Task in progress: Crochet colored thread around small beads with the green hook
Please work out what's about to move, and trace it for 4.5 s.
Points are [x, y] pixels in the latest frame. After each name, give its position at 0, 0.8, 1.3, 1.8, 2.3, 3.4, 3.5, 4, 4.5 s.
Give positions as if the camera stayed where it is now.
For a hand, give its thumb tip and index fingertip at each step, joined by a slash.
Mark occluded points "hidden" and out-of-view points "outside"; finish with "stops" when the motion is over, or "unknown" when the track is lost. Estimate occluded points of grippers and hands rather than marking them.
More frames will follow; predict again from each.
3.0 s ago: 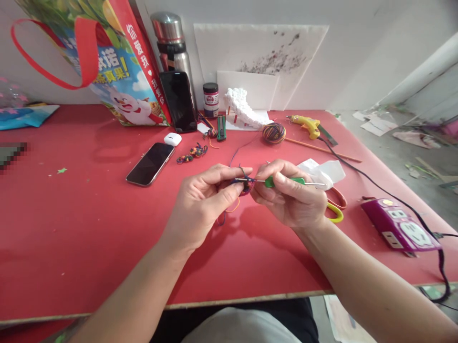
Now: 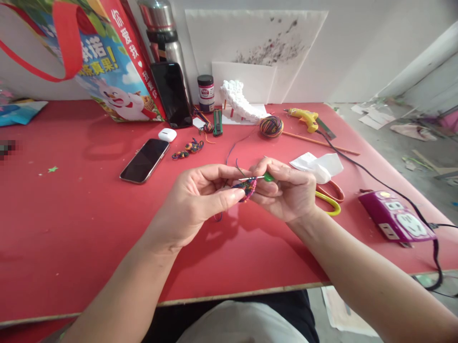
green-handled crochet hook: [269, 177] [273, 178] [275, 178] [271, 198] [278, 228] [288, 211] [289, 212] [293, 209] [304, 188]
multicolored crocheted thread piece: [245, 189] [246, 191] [244, 192] [229, 188] [242, 199] [252, 188] [252, 189] [255, 186] [254, 190]
left hand: [253, 190]/[253, 174] [251, 196]/[244, 189] [253, 198]/[245, 184] [246, 193]/[241, 180] [259, 206]/[254, 198] [262, 190]/[256, 183] [264, 193]/[256, 182] [268, 193]/[261, 173] [264, 201]/[266, 177]
right hand: [266, 164]/[261, 174] [262, 168]/[265, 177] [269, 164]/[265, 175] [245, 194]/[231, 177] [253, 201]/[238, 189] [261, 195]/[254, 181] [261, 195]/[255, 182] [264, 191]/[259, 177] [282, 179]/[271, 182]

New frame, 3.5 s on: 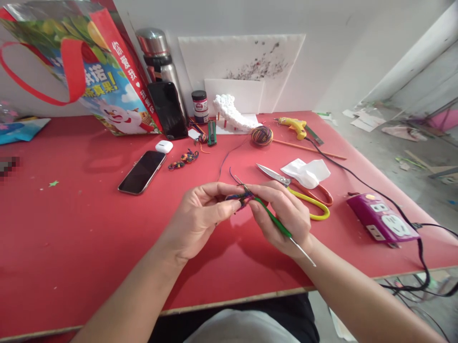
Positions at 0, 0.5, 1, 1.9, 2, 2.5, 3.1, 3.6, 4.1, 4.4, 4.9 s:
green-handled crochet hook: [273, 218] [277, 216] [283, 197] [302, 200] [303, 200] [306, 204] [308, 207] [305, 210] [292, 238] [277, 231] [254, 216]
multicolored crocheted thread piece: [240, 198] [242, 196] [240, 200] [247, 216] [246, 216] [246, 216] [244, 217] [242, 214] [243, 200] [241, 197] [226, 191]
left hand: [249, 202]/[243, 192] [253, 202]/[247, 184] [249, 209]/[251, 187] [253, 226]/[261, 203] [253, 223]/[259, 201] [251, 222]/[255, 201] [251, 224]/[257, 207] [250, 224]/[258, 204] [255, 207]/[252, 187] [253, 201]/[251, 184] [231, 191]/[234, 178]
right hand: [250, 203]/[241, 192] [252, 200]/[245, 187] [264, 189]/[256, 192] [281, 197]/[275, 210] [281, 196]/[274, 210] [278, 200]/[271, 212] [275, 205]/[268, 214] [268, 207]/[263, 216] [260, 217]/[246, 218] [251, 214]/[243, 208] [240, 205]/[228, 190]

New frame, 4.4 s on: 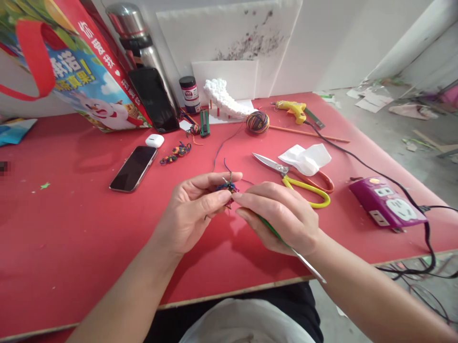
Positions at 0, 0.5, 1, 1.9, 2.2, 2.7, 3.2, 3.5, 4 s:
green-handled crochet hook: [268, 226] [244, 210] [228, 193] [227, 191] [223, 196] [224, 193] [241, 192] [247, 183] [252, 181]
multicolored crocheted thread piece: [228, 191] [213, 185] [189, 157] [195, 169] [197, 171] [196, 168] [196, 170] [197, 175] [202, 179]
left hand: [241, 195]/[239, 176] [218, 184]/[223, 170] [191, 141]/[192, 140] [203, 163]/[193, 147] [205, 169]/[204, 155] [200, 164]/[199, 143] [199, 167]/[210, 151] [200, 171]/[212, 153] [200, 178]/[219, 165]
right hand: [241, 208]/[232, 203] [230, 199]/[215, 184] [206, 175]/[189, 160] [213, 181]/[196, 171] [207, 187]/[194, 172] [209, 183]/[197, 173] [216, 179]/[204, 181] [220, 176]/[209, 180] [223, 177]/[218, 187]

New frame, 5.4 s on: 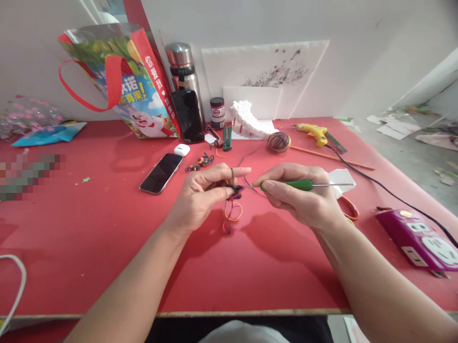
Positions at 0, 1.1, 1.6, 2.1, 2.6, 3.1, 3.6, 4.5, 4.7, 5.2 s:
green-handled crochet hook: [289, 186] [289, 205] [292, 201] [289, 187] [290, 196] [287, 188] [283, 188] [279, 180] [286, 188] [287, 183]
left hand: [237, 192]/[249, 170] [234, 180]/[247, 158] [230, 183]/[246, 165] [233, 186]/[245, 166] [228, 188]/[255, 167] [231, 186]/[242, 159] [228, 184]/[236, 155] [230, 184]/[244, 160] [229, 188]/[258, 168] [234, 189]/[246, 164]
right hand: [260, 181]/[256, 187] [259, 191]/[249, 197] [259, 190]/[250, 194] [263, 181]/[259, 184] [257, 189]/[250, 194] [262, 183]/[260, 184] [260, 182]/[257, 183] [261, 176]/[259, 183] [258, 182]/[257, 189] [263, 178]/[268, 188]

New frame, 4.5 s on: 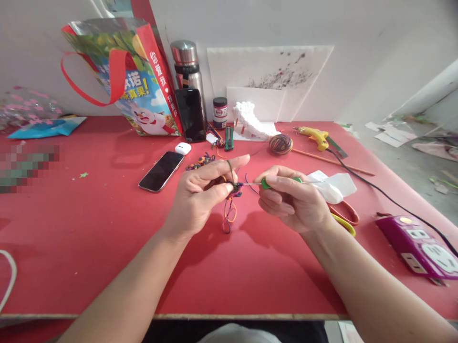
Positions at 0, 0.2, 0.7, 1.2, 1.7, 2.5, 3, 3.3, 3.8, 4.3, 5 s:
green-handled crochet hook: [283, 182] [290, 190] [292, 185] [288, 182] [283, 181] [286, 181] stops
multicolored crocheted thread piece: [236, 189] [236, 190] [238, 194] [240, 187] [238, 177] stops
left hand: [232, 185]/[248, 160] [231, 189]/[261, 169] [237, 189]/[251, 164] [241, 183]/[247, 158] [244, 178]/[241, 158] [240, 170]/[239, 167] [242, 166]/[237, 165] [239, 167]/[237, 166] stops
right hand: [265, 177]/[262, 184] [261, 183]/[260, 190] [268, 179]/[272, 190] [271, 176]/[265, 181] [269, 171]/[261, 175] [269, 175]/[263, 176] [272, 174]/[263, 173] [271, 175]/[264, 175] [271, 175]/[264, 177] [271, 175]/[264, 176] [268, 174]/[260, 176]

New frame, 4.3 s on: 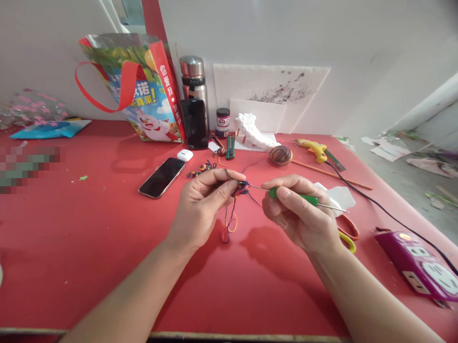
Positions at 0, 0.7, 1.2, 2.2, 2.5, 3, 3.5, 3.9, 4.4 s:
green-handled crochet hook: [293, 196] [291, 196] [282, 194] [282, 194] [284, 194] [288, 194] stops

